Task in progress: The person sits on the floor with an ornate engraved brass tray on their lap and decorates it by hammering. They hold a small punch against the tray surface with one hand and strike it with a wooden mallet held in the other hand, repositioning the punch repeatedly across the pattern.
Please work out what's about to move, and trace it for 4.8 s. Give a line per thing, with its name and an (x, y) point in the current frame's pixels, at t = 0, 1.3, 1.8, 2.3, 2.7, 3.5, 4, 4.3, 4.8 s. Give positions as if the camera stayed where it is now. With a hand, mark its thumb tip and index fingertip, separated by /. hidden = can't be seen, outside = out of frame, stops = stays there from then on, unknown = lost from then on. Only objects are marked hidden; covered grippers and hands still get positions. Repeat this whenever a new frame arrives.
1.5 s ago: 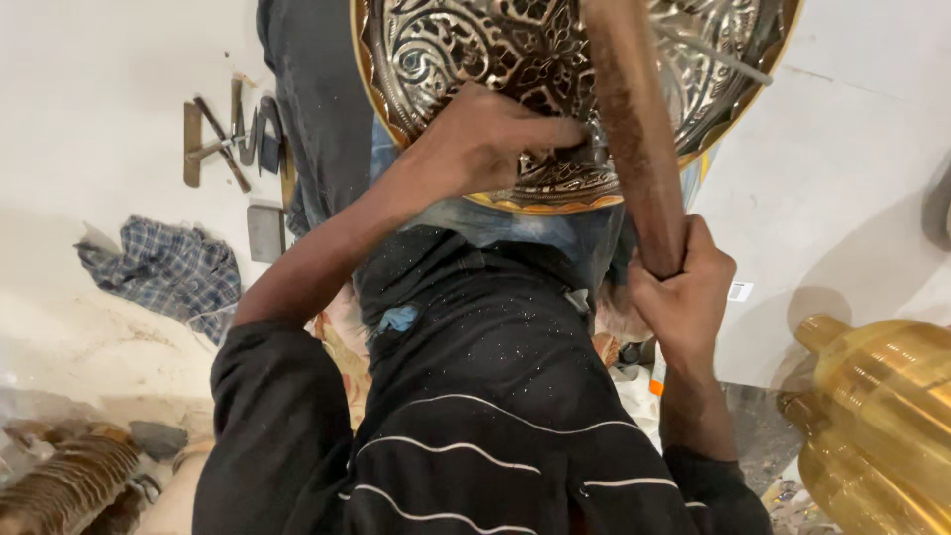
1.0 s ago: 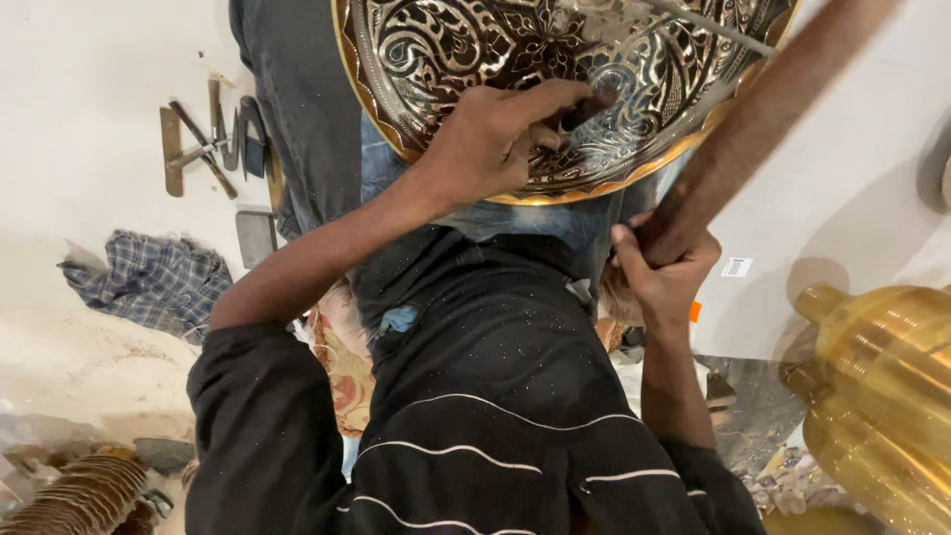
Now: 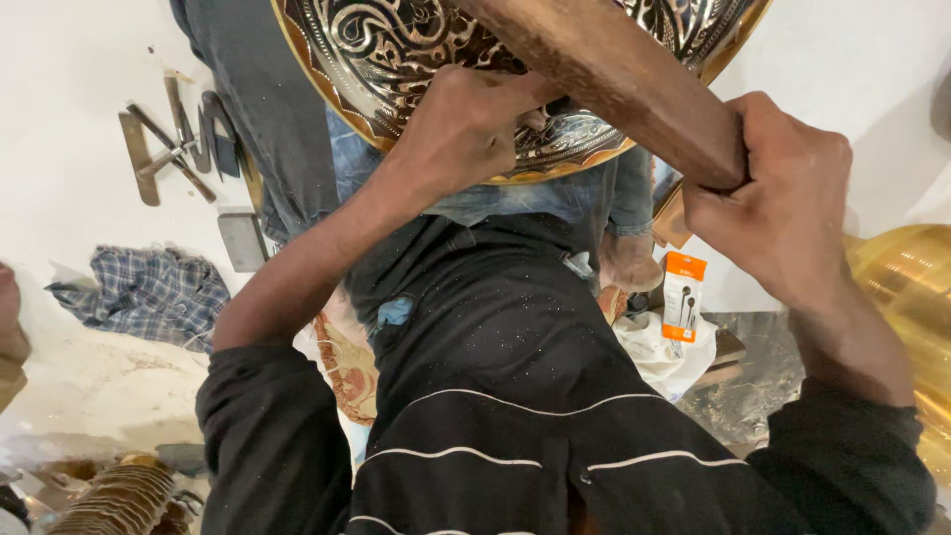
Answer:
wooden mallet stick: (609, 74) (675, 65) (610, 63) (562, 64) (618, 39) (591, 57) (559, 56) (644, 53) (579, 52)
small metal punch: (547, 111) (583, 100) (562, 103) (555, 103) (549, 103) (527, 107) (514, 106) (542, 108) (543, 99)
left hand: (506, 124)/(577, 67) (513, 127)/(579, 72) (508, 129)/(570, 76) (503, 129)/(555, 80) (494, 123)/(547, 79) (474, 134)/(520, 92) (476, 136)/(522, 88) (483, 129)/(529, 96) (496, 110)/(564, 55)
right hand: (695, 173)/(723, 144) (702, 165)/(731, 143) (682, 157)/(714, 146) (674, 164)/(703, 140) (672, 161)/(702, 134) (641, 180)/(668, 149) (641, 179)/(664, 145) (646, 155)/(674, 129) (659, 166)/(680, 143)

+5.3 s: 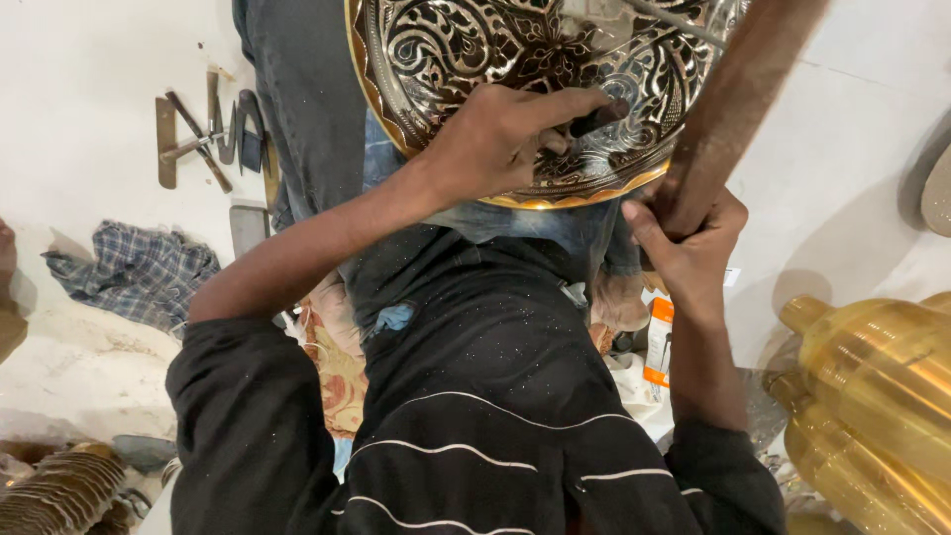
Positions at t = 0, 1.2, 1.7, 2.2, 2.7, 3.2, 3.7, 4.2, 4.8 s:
wooden mallet stick: (739, 107) (745, 161) (798, 157) (714, 152) (720, 151) (758, 157) (711, 177) (767, 173) (735, 180)
small metal punch: (599, 116) (610, 142) (611, 139) (607, 137) (608, 140) (604, 139) stops
left hand: (539, 151)/(609, 94) (556, 153)/(625, 123) (562, 159)/(620, 121) (552, 154)/(619, 118) (563, 159)/(625, 129) (563, 156)/(612, 122) (551, 159)/(608, 124) (531, 155)/(606, 118) (539, 155)/(606, 122)
right hand: (632, 205)/(652, 202) (729, 201)/(754, 214) (725, 202)/(745, 205) (748, 211)/(767, 220) (747, 206)/(763, 212) (741, 202)/(763, 209) (727, 211)/(749, 222) (728, 223)/(750, 234) (709, 215)/(732, 218)

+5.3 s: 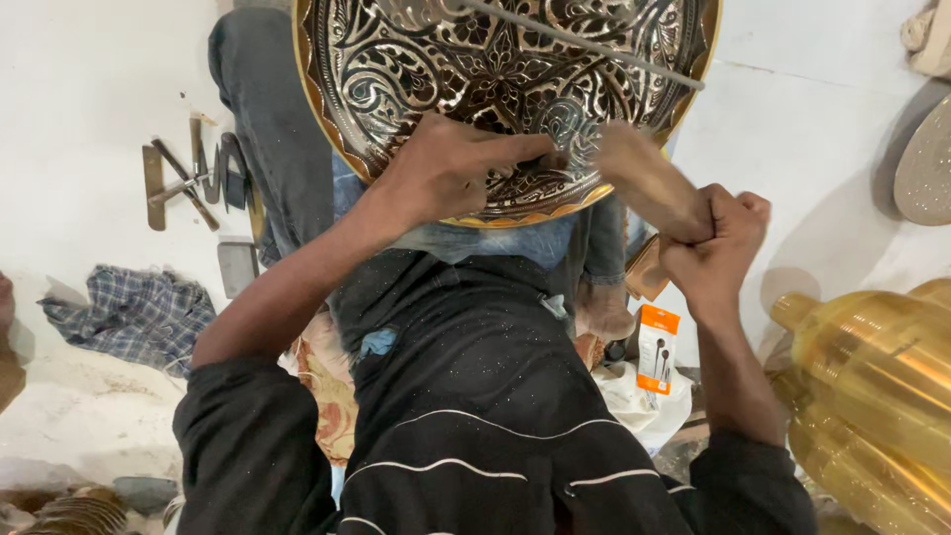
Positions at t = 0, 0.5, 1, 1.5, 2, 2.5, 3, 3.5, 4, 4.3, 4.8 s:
wooden mallet stick: (654, 183) (618, 185) (659, 198) (723, 195) (754, 195) (747, 201) (731, 200) (636, 195) (687, 209) (684, 224) (695, 225)
small metal punch: (544, 160) (529, 163) (536, 166) (543, 167) (547, 167) (556, 167) (556, 168) (550, 169) (556, 173) (557, 175) (521, 126)
left hand: (478, 170)/(546, 139) (473, 172)/(540, 137) (478, 173)/(539, 145) (478, 179)/(543, 145) (483, 174)/(548, 144) (495, 174)/(559, 141) (498, 173)/(564, 145) (496, 174)/(566, 147) (493, 177)/(564, 154) (495, 171)/(567, 154) (478, 147)/(533, 103)
right hand: (669, 229)/(684, 217) (670, 242)/(687, 234) (675, 241)/(688, 234) (658, 229)/(678, 227) (674, 231)/(689, 230) (671, 222)/(689, 226) (664, 223)/(677, 224) (659, 232)/(682, 238) (658, 238)/(676, 241) (658, 237)/(676, 238) (642, 249)/(670, 255)

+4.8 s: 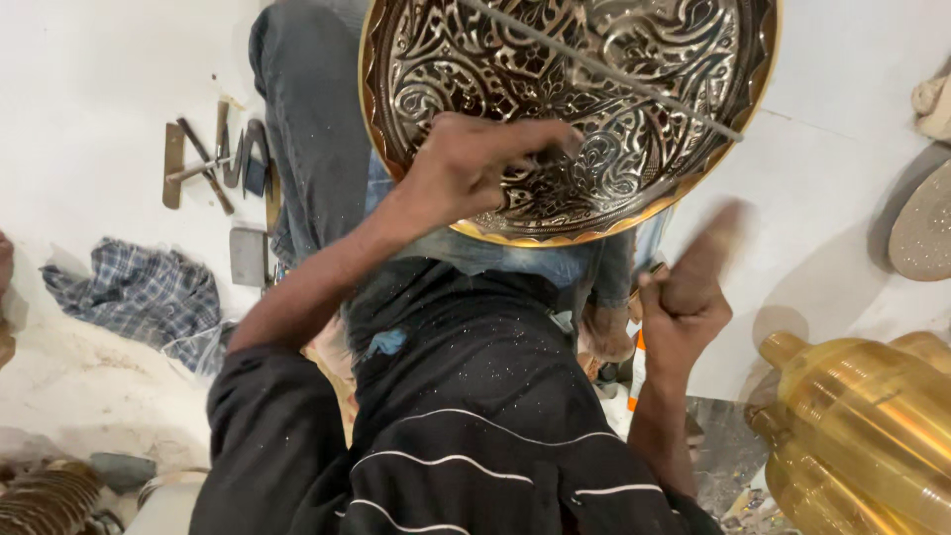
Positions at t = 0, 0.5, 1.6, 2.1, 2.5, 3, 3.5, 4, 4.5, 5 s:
wooden mallet stick: (704, 259) (754, 292) (582, 146) (536, 178) (534, 145) (536, 142) (520, 181) (520, 147) (536, 137) (533, 168)
small metal punch: (556, 149) (509, 143) (525, 205) (507, 222) (517, 213) (518, 212) (501, 226) (511, 217) (520, 213) (511, 218)
left hand: (510, 163)/(572, 130) (518, 185)/(526, 121) (492, 218)/(529, 189) (494, 218)/(518, 193) (497, 220)/(518, 192) (492, 220)/(521, 196) (492, 221)/(514, 195) (488, 226)/(518, 192) stops
right hand: (650, 276)/(677, 285) (579, 263)/(610, 260) (612, 258)/(640, 228) (673, 280)/(683, 237) (663, 276)/(679, 228) (648, 262)/(650, 212) (644, 267)/(659, 224) (641, 264)/(659, 225) (643, 274)/(659, 237) (640, 275)/(653, 232)

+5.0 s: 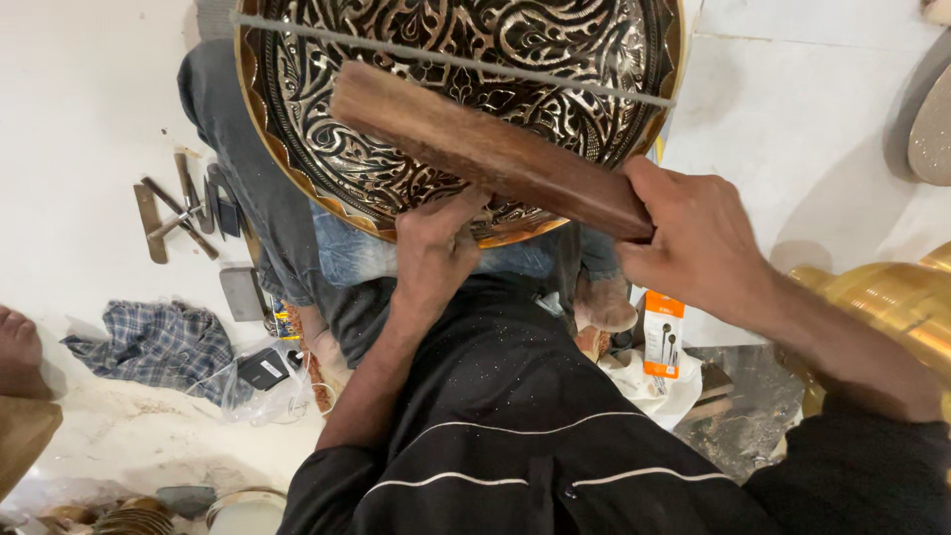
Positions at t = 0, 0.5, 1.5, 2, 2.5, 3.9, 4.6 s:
wooden mallet stick: (490, 153) (547, 118) (609, 123) (497, 142) (473, 184) (432, 151) (440, 81)
small metal punch: (481, 208) (506, 198) (455, 189) (462, 200) (440, 233) (458, 215) (472, 196)
left hand: (458, 222)/(483, 183) (459, 225)/(496, 179) (474, 207)/(464, 175) (453, 207)/(466, 184) (446, 208)/(451, 204) (453, 211)/(464, 195) (460, 216)/(468, 180)
right hand: (621, 244)/(628, 197) (623, 246)/(627, 196) (577, 245)/(595, 221) (611, 218)/(617, 164) (633, 224)/(640, 193) (599, 212)/(605, 173) (586, 200)/(597, 158)

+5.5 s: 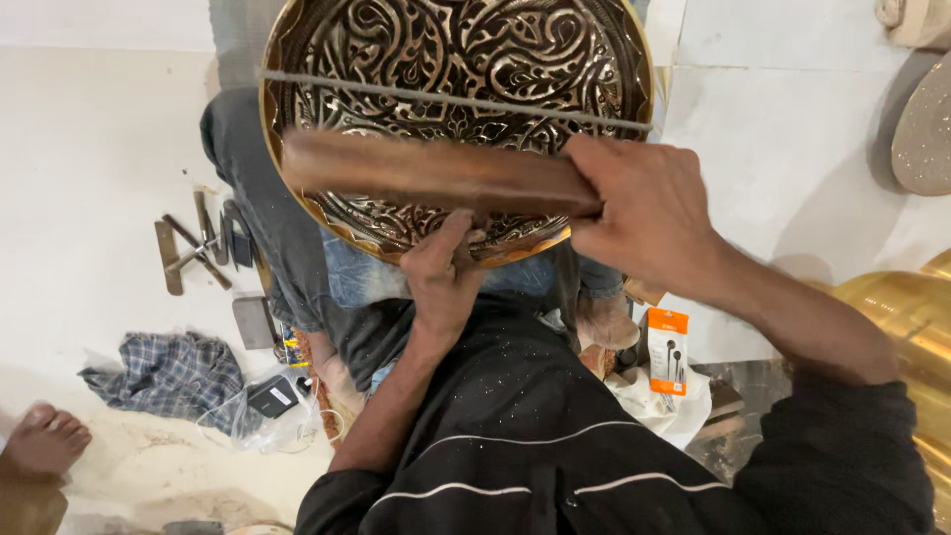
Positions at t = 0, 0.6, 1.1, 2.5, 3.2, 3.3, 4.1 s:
wooden mallet stick: (441, 174) (439, 177) (613, 114) (477, 184) (465, 174) (479, 120) (473, 139)
small metal punch: (475, 224) (473, 230) (442, 198) (474, 224) (475, 219) (487, 206) (478, 211)
left hand: (464, 239)/(467, 212) (458, 244)/(465, 213) (462, 219)/(464, 197) (460, 218)/(479, 203) stops
right hand: (583, 217)/(590, 177) (577, 229)/(581, 189) (546, 242)/(553, 214) (603, 233)/(607, 192) (591, 232)/(596, 190) stops

